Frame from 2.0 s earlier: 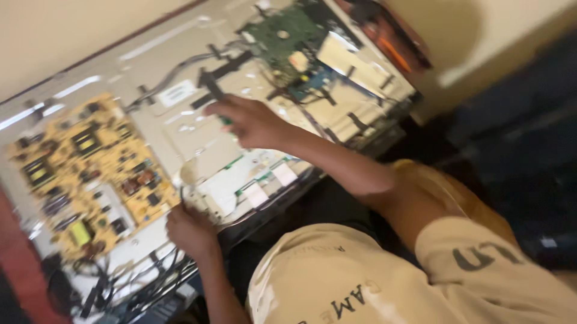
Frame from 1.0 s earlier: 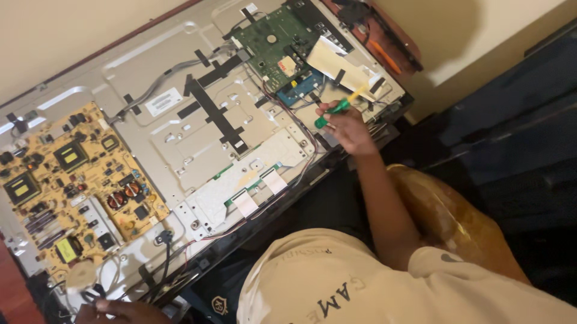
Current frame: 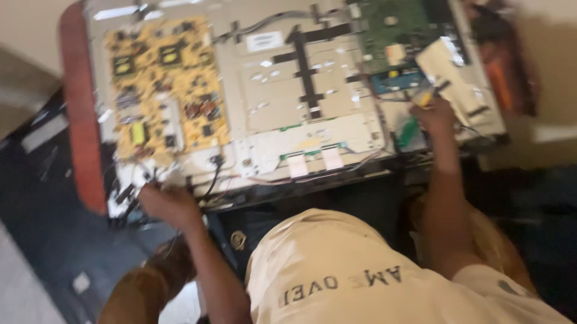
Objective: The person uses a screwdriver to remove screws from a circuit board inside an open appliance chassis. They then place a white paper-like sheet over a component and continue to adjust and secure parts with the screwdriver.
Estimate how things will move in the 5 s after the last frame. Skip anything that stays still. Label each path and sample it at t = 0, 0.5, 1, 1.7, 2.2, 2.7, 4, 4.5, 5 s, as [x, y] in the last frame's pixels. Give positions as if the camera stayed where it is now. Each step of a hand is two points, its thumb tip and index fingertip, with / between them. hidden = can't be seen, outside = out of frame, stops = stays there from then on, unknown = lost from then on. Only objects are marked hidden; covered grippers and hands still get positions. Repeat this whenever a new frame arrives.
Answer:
white paper-like sheet with black tape: [453, 83] [453, 83] [453, 83] [446, 78] [484, 80] [407, 97] [309, 145] stops
black power cord with white plug: [153, 184] [74, 246] [74, 240] [174, 156] [180, 155] [180, 161] [190, 163] stops
left hand: [165, 187]/[158, 186] [69, 235]/[73, 244] [26, 246]/[51, 243] [195, 146]/[191, 149] [206, 150]/[201, 145] [219, 147]/[214, 136] [284, 159]/[279, 140] [296, 166]/[283, 142] [297, 164]/[285, 139]
right hand: [407, 105]/[416, 104] [410, 102]/[429, 101] [413, 102]/[427, 100] [432, 112]/[446, 96] [497, 85]/[497, 82] [416, 115]/[413, 111] [330, 166]/[330, 158] [333, 162]/[331, 155] [307, 162]/[317, 149]

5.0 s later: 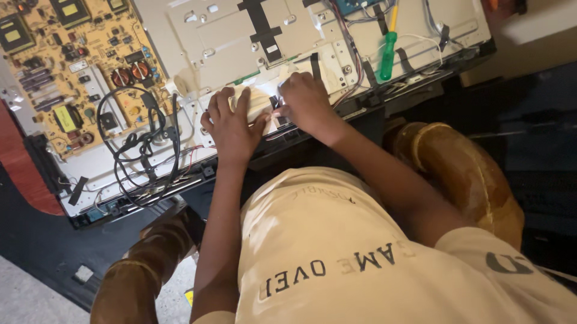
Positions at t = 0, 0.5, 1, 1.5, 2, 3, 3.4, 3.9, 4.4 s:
left hand: [267, 118]/[246, 90] [213, 113]/[202, 93] [277, 120]/[280, 96] [288, 115]/[292, 88] [285, 118]/[280, 86] [258, 113]/[229, 75] [190, 97]/[151, 81] [192, 111]/[150, 89] [177, 121]/[162, 112]
right hand: [278, 113]/[286, 95] [291, 110]/[288, 85] [307, 105]/[302, 93] [321, 89]/[315, 60] [311, 100]/[317, 60] [301, 93]/[303, 57] [359, 91]/[355, 81] [357, 90]/[350, 85] [349, 97]/[344, 91]

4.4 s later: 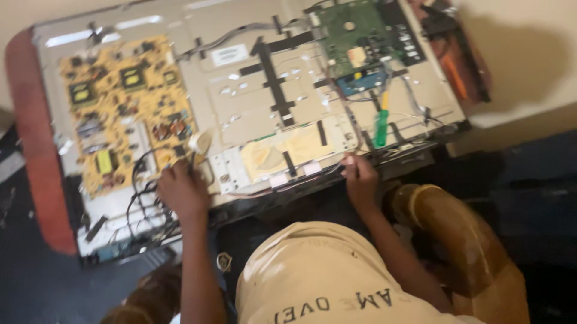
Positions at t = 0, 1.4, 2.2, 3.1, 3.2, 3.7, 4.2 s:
green and yellow screwdriver: [384, 111] [386, 109] [357, 169] [363, 160] stops
left hand: [197, 171]/[186, 163] [186, 169]/[176, 164] [177, 172]/[170, 167] [191, 165]/[185, 163] [192, 165]/[186, 163] [191, 166]/[185, 166] [194, 166]/[177, 159]
right hand: [351, 159]/[346, 155] [383, 122]/[388, 116] [361, 179]/[353, 172] [370, 170]/[359, 164] stops

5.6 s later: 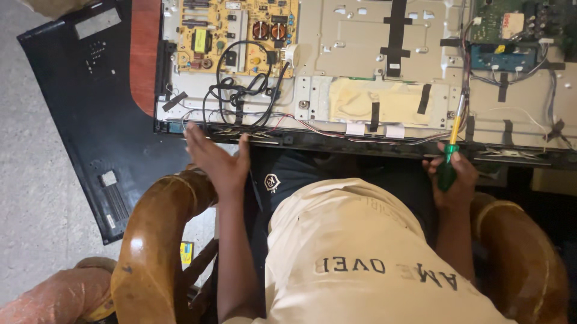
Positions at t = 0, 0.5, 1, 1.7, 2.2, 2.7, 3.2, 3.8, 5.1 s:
green and yellow screwdriver: [453, 144] [441, 146] [449, 150] [419, 146] [390, 146] [389, 137] [270, 164] [270, 183] [311, 105]
black power cord with white plug: [243, 87] [243, 80] [221, 80] [240, 56] [183, 71] [43, 169] [89, 192] [153, 155] [232, 109]
left hand: [245, 135]/[191, 124] [273, 102]/[260, 91] [195, 15]/[188, 21] [135, 75]/[138, 82] [94, 124]/[107, 127] [3, 217]/[18, 215] [62, 191]/[74, 194] [113, 144]/[131, 131] [225, 114]/[232, 93]
right hand: [457, 155]/[442, 146] [444, 158]/[434, 151] [449, 161]/[440, 150] [412, 158]/[422, 146] [382, 157]/[378, 152] [381, 150]/[367, 143] [268, 175]/[246, 150] [277, 192]/[260, 177] [316, 120]/[311, 100]

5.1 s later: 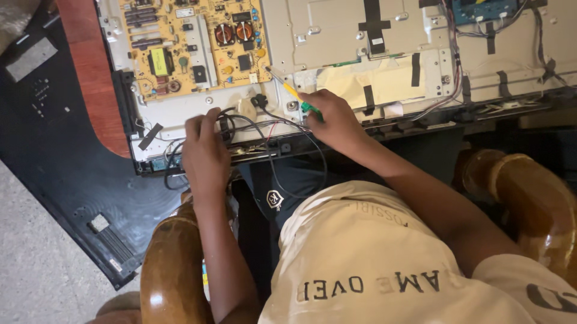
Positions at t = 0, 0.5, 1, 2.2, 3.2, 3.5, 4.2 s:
green and yellow screwdriver: [301, 101] [313, 37] [311, 40] [291, 23] [270, 29] [264, 30] [261, 33]
black power cord with white plug: [225, 133] [169, 127] stops
left hand: [213, 133]/[215, 110] [216, 81]/[199, 62] [260, 92]/[248, 90] [261, 90]/[249, 89] [271, 46]/[265, 37] [276, 40]/[267, 22] [273, 42]/[262, 23]
right hand: [310, 116]/[300, 95] [328, 35]/[345, 11] [324, 26]/outside outside [233, 26]/[256, 10] [251, 7]/[267, 10] [257, 17]/[270, 22]

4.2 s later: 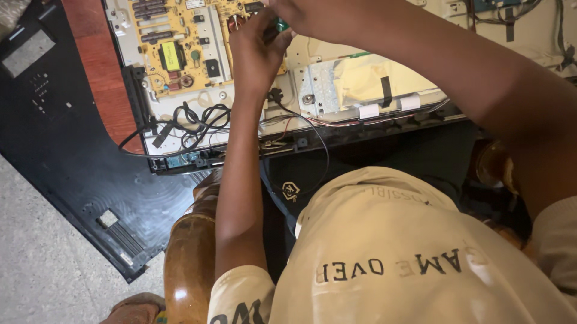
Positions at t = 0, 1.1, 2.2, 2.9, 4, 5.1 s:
green and yellow screwdriver: [279, 25] [267, 34] [279, 35] [274, 33] [285, 24] [291, 7]
left hand: [291, 33]/[281, 14] [288, 33]/[276, 23] [299, 33]/[278, 11] [291, 42]/[283, 17] [294, 39]/[286, 2] [299, 33]/[284, 10]
right hand: [277, 8]/[289, 13] [254, 30]/[266, 1] [292, 41]/[279, 11] [271, 38]/outside [279, 43]/outside [294, 22]/outside

